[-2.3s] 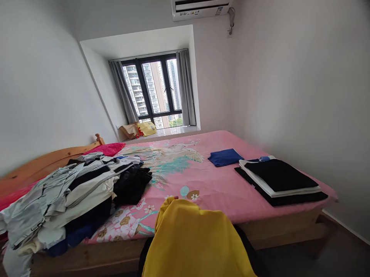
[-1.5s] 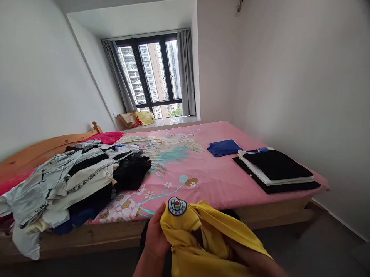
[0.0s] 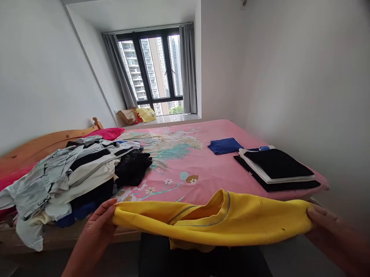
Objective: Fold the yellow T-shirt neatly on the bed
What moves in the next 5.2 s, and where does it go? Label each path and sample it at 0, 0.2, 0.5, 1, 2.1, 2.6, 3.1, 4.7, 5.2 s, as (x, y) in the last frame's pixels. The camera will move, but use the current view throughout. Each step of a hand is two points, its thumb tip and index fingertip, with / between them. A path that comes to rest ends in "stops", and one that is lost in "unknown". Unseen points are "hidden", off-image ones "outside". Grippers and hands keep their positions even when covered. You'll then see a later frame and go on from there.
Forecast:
yellow T-shirt: (211, 223) (195, 228) (186, 173) (202, 186) (201, 184) (202, 185) (200, 192) (197, 140) (191, 198)
left hand: (116, 209)/(112, 202) (115, 172)/(112, 167) (174, 137)/(173, 126) (194, 226)/(194, 232) (190, 217)/(189, 215) (160, 189)/(166, 184) (153, 197)/(153, 192) (137, 145)/(136, 130) unknown
right hand: (299, 207)/(284, 204) (280, 203)/(265, 196) (243, 175)/(242, 171) (220, 220)/(216, 216) (210, 220)/(208, 221) (239, 207)/(243, 205) (252, 215)/(253, 206) (268, 141)/(259, 130) (239, 240)/(229, 234)

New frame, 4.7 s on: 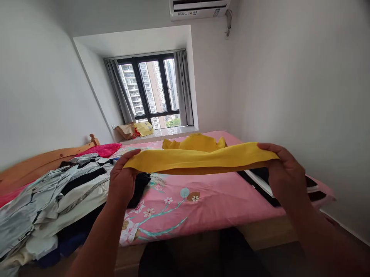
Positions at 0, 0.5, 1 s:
yellow T-shirt: (198, 156) (195, 220) (196, 221)
right hand: (269, 157)/(259, 146) (254, 271)/(241, 263) (244, 272)/(235, 264)

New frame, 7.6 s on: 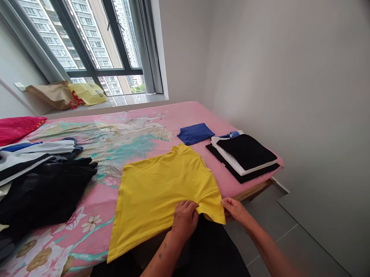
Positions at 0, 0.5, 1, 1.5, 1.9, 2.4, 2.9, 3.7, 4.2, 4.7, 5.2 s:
left hand: (195, 210)/(199, 207) (175, 201)/(178, 197) (160, 193)/(160, 181) (137, 169)/(132, 164) (127, 169)/(128, 167) (128, 166)/(127, 167) (129, 166)/(130, 165) (149, 170)/(152, 161) (149, 169)/(151, 161) (151, 171)/(151, 165) (128, 222)/(129, 206)
right hand: (219, 199)/(221, 204) (209, 174)/(213, 178) (182, 178)/(179, 172) (179, 158)/(180, 153) (180, 150)/(183, 145) (182, 146)/(185, 145) (172, 151)/(173, 151) (162, 159)/(161, 159) (194, 156)/(197, 150) (207, 170)/(209, 163) (211, 190)/(208, 180)

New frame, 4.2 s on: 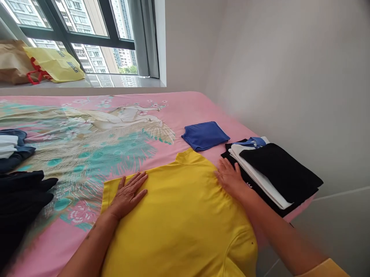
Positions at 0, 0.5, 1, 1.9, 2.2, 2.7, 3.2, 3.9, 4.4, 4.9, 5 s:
yellow T-shirt: (176, 215) (176, 215) (176, 215) (176, 215) (179, 219) (173, 204) (171, 208) (175, 224) (174, 239) (177, 239) (175, 242)
left hand: (145, 190)/(148, 175) (149, 198)/(148, 184) outside/(110, 275) outside outside outside outside outside outside (218, 237)/(217, 231) (209, 222)/(207, 222)
right hand: (213, 173)/(214, 162) (236, 198)/(234, 184) (242, 230)/(234, 210) (261, 251)/(245, 238) (257, 245)/(242, 236) (241, 211)/(236, 212) (237, 205)/(239, 210) (241, 219)/(242, 220) (242, 218)/(241, 219) (244, 215)/(243, 215) (247, 217)/(244, 213)

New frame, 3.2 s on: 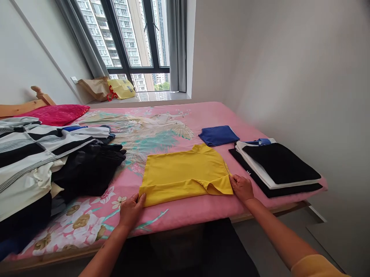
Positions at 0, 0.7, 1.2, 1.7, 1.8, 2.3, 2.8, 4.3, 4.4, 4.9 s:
left hand: (145, 194)/(143, 201) (142, 205)/(139, 208) (168, 206)/(170, 193) (210, 186)/(211, 186) (206, 178)/(206, 181) (207, 186)/(203, 177) (191, 195)/(196, 191) (217, 202)/(220, 193) (216, 200)/(215, 186) (204, 202)/(201, 183)
right hand: (229, 176)/(233, 183) (231, 185)/(234, 189) (232, 185)/(233, 188) (233, 182)/(234, 185) (234, 183)/(234, 183) (240, 188)/(237, 186) (226, 191)/(220, 187) (222, 177)/(221, 172) (223, 178)/(222, 176) (215, 185)/(212, 178)

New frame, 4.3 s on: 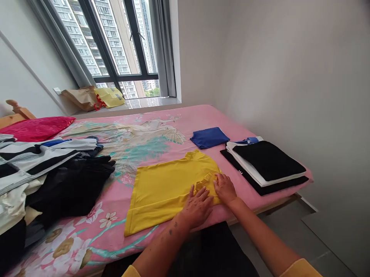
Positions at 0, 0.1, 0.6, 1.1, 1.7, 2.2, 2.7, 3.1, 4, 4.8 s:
yellow T-shirt: (173, 189) (173, 189) (173, 189) (173, 189) (173, 189) (173, 189) (173, 189) (173, 189) (178, 191) (180, 196)
left hand: (211, 209)/(214, 198) (210, 206)/(209, 191) (199, 210)/(195, 190) (138, 219)/(141, 204) (131, 236)/(142, 225) (128, 235)/(140, 224) (168, 196)/(171, 185) (146, 174)/(145, 167) (136, 175)/(137, 176) (132, 196)/(140, 192)
right hand: (216, 181)/(214, 176) (217, 181)/(215, 180) (209, 190)/(205, 183) (203, 198)/(198, 192) (230, 203)/(218, 197) (233, 201)/(219, 195) (193, 183)/(189, 177) (198, 161)/(200, 154) (202, 158)/(199, 155) (210, 175)/(205, 173)

